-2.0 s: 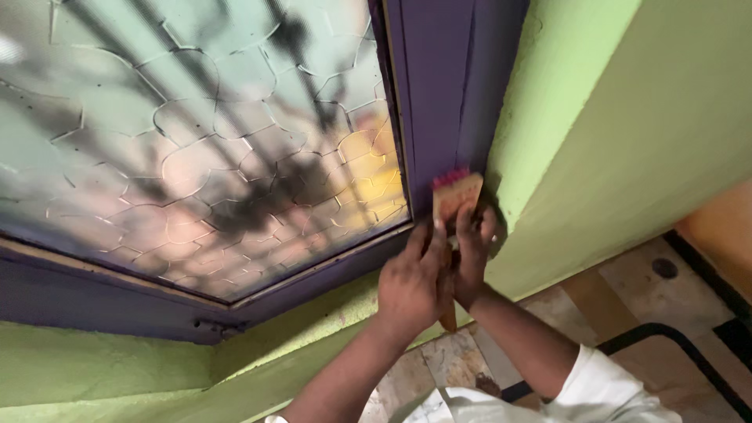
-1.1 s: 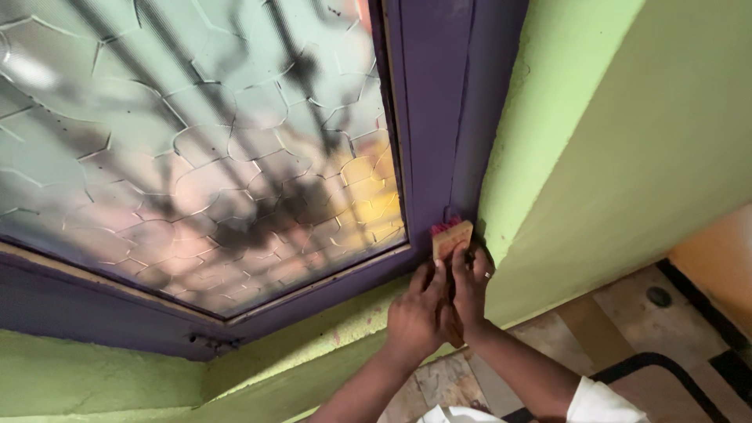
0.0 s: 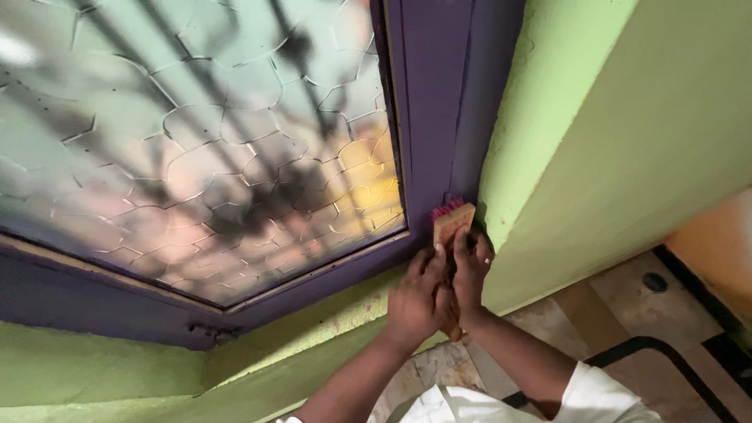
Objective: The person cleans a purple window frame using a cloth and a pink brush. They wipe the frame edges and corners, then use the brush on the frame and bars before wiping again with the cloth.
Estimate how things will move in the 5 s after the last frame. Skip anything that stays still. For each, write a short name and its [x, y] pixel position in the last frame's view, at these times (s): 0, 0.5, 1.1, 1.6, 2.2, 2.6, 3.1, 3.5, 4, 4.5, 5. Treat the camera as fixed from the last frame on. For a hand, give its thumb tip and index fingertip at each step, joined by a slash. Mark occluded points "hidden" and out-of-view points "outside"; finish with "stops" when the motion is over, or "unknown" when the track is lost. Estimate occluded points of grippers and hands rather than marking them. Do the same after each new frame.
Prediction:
wooden scrub brush with pink bristles: [452, 228] [455, 214] [389, 302] [358, 307] [341, 326] stops
brown cloth: [452, 322] [447, 322] [355, 377] [330, 356] [456, 225] [458, 230] [457, 261] [454, 234] [456, 219] [471, 226] [459, 241]
left hand: [445, 282]/[442, 241] [437, 279]/[437, 237] [347, 373]/[348, 359] [321, 362]/[309, 333] [437, 236]/[436, 218] [458, 254]/[451, 217] [455, 281]/[449, 255] [458, 268]/[448, 232] [468, 269]/[452, 233] [474, 269]/[462, 229] [471, 281]/[457, 249]
right hand: [449, 243]/[457, 218] [462, 228]/[466, 220] [426, 308]/[403, 295] [376, 342]/[355, 309] [460, 259]/[467, 217] [460, 258]/[461, 228] [463, 293]/[463, 259] [449, 281]/[458, 235] [458, 276]/[455, 227] [472, 283]/[486, 235] [462, 281]/[461, 239]

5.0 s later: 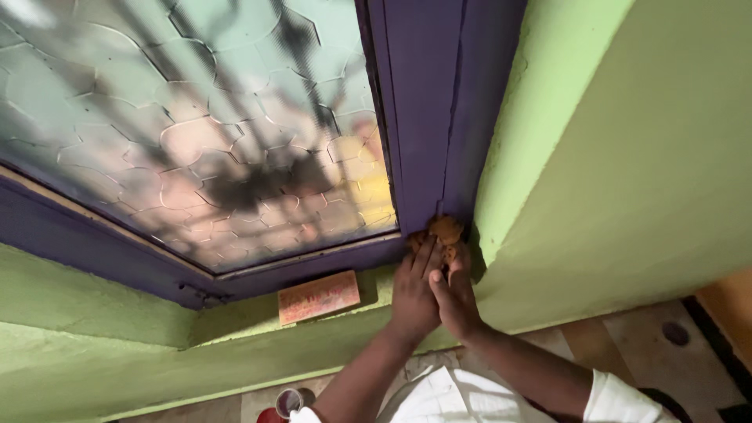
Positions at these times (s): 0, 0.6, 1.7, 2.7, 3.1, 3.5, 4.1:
brown cloth: [442, 234] [440, 226] [434, 223] [439, 236] [451, 226] [447, 210] [446, 211]
left hand: [447, 275]/[439, 242] [446, 269]/[435, 236] [450, 276]/[434, 235] [452, 274]/[436, 240] [459, 269]/[445, 235] [453, 269]/[439, 230] [456, 258]/[437, 223]
right hand: [436, 274]/[446, 232] [438, 271]/[443, 230] [429, 272]/[446, 225] [425, 271]/[444, 236] [438, 272]/[456, 229] [443, 271]/[463, 221] [442, 261]/[449, 218]

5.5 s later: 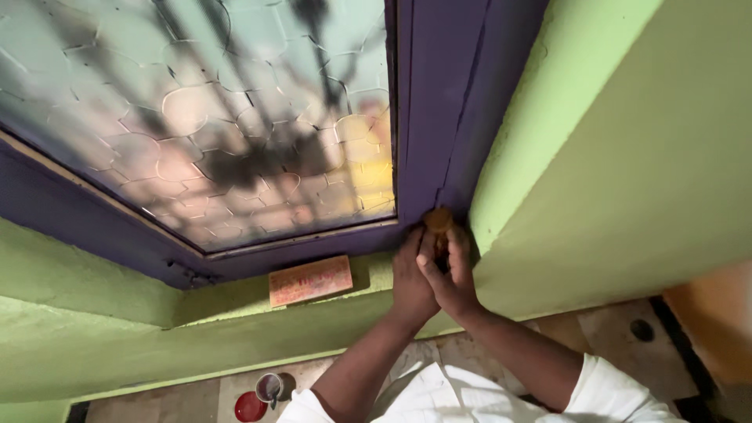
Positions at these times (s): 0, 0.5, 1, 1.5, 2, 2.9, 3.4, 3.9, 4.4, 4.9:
brown cloth: [438, 226] [445, 218] [444, 208] [447, 196] [443, 209] [439, 225] [445, 226] [445, 217] [425, 217] [432, 223]
left hand: [449, 263]/[431, 228] [452, 255]/[434, 220] [453, 247]/[432, 212] [451, 240]/[435, 204] [445, 255]/[431, 221] [447, 259]/[430, 226] [454, 260]/[438, 219] [436, 254]/[432, 218] [398, 260]/[396, 217] [386, 318]/[365, 262]
right hand: [422, 261]/[443, 223] [431, 251]/[448, 216] [432, 248]/[455, 205] [439, 237]/[456, 197] [439, 259]/[455, 215] [427, 249]/[447, 218] [446, 249]/[449, 221] [422, 249]/[443, 218] [418, 231]/[434, 212] [416, 225]/[425, 212]

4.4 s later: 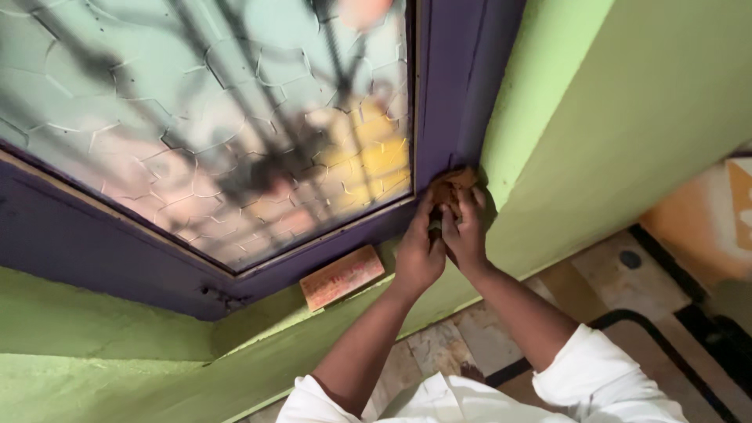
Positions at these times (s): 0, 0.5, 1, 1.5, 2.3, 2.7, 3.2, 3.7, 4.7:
brown cloth: [452, 188] [455, 196] [432, 211] [470, 251] [484, 116] [455, 188] [453, 166] [444, 44] hidden
left hand: [436, 233]/[428, 191] [441, 286]/[410, 237] [442, 281]/[414, 243] [446, 252]/[468, 235] [410, 304]/[430, 269] [385, 305]/[412, 281] [390, 299]/[415, 279] [409, 294]/[429, 266] [405, 293]/[387, 250]
right hand: [445, 205]/[458, 183] [440, 201]/[446, 187] [439, 218]/[443, 199] [477, 297]/[478, 258] [452, 150]/[473, 107] [430, 210]/[448, 186] [456, 179]/[472, 152] [446, 72]/[467, 41] unknown

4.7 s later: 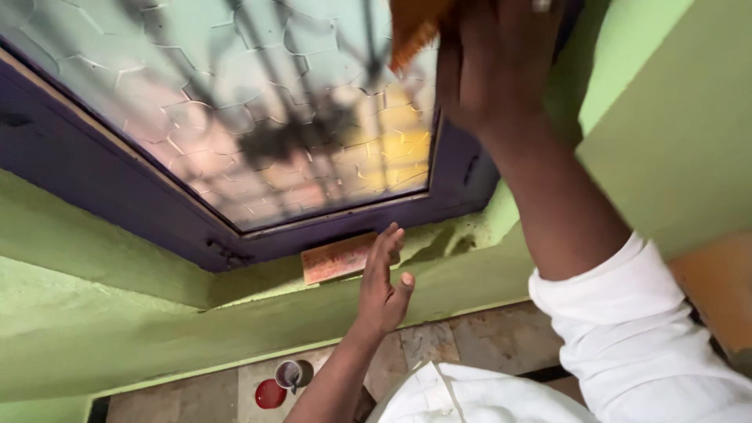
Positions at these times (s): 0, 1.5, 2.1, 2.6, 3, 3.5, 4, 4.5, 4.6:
brown cloth: hidden [483, 214] [475, 205] [479, 180] [483, 159] [488, 131] hidden hidden hidden
left hand: [412, 272]/[399, 230] [469, 234]/[470, 228] [447, 218]/[465, 199] [462, 263]/[467, 237] [426, 236]/[414, 203] [426, 251]/[413, 216] [419, 247]/[405, 216] [416, 252]/[403, 221] [415, 255]/[402, 224]

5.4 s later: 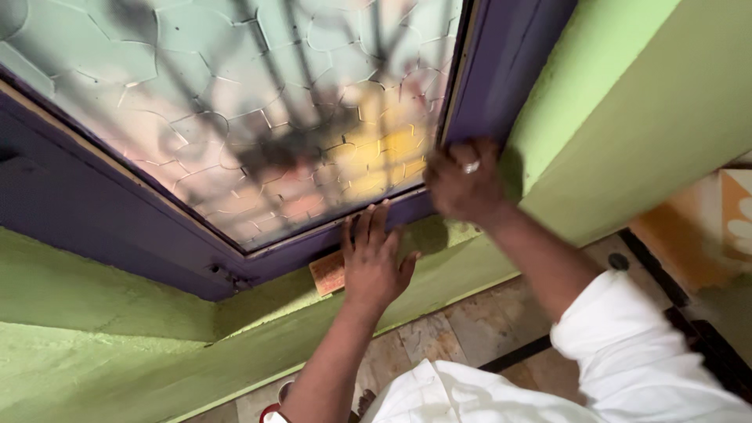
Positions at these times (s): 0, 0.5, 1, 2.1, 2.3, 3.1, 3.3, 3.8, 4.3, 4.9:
wooden scrub brush with pink bristles: [336, 270] [360, 252] [335, 278] [270, 281] [226, 263] [85, 297] outside outside outside outside
brown cloth: hidden [471, 184] [446, 195] [400, 264] [415, 274] [381, 295] [344, 280] [362, 298] [394, 276] [407, 355]
purple-framed glass window shutter: [266, 120] [266, 120] [266, 120] [266, 120] [266, 120] [266, 120] [266, 120] [301, 108] [340, 170] [416, 206]
left hand: [414, 254]/[400, 225] [385, 271]/[372, 238] [336, 303]/[332, 268] [293, 279]/[274, 272] [264, 260]/[252, 246] [178, 253]/[129, 213] [126, 247]/[106, 201] [90, 270]/[48, 230] outside [334, 417]/[314, 407]
right hand: [433, 180]/[434, 169] [474, 193]/[484, 172] [440, 206]/[454, 191] [410, 269]/[416, 251] [429, 277]/[432, 262] [400, 300]/[396, 270] [361, 283]/[357, 254] [372, 292]/[360, 268] [413, 269]/[395, 258] [413, 331]/[402, 333]

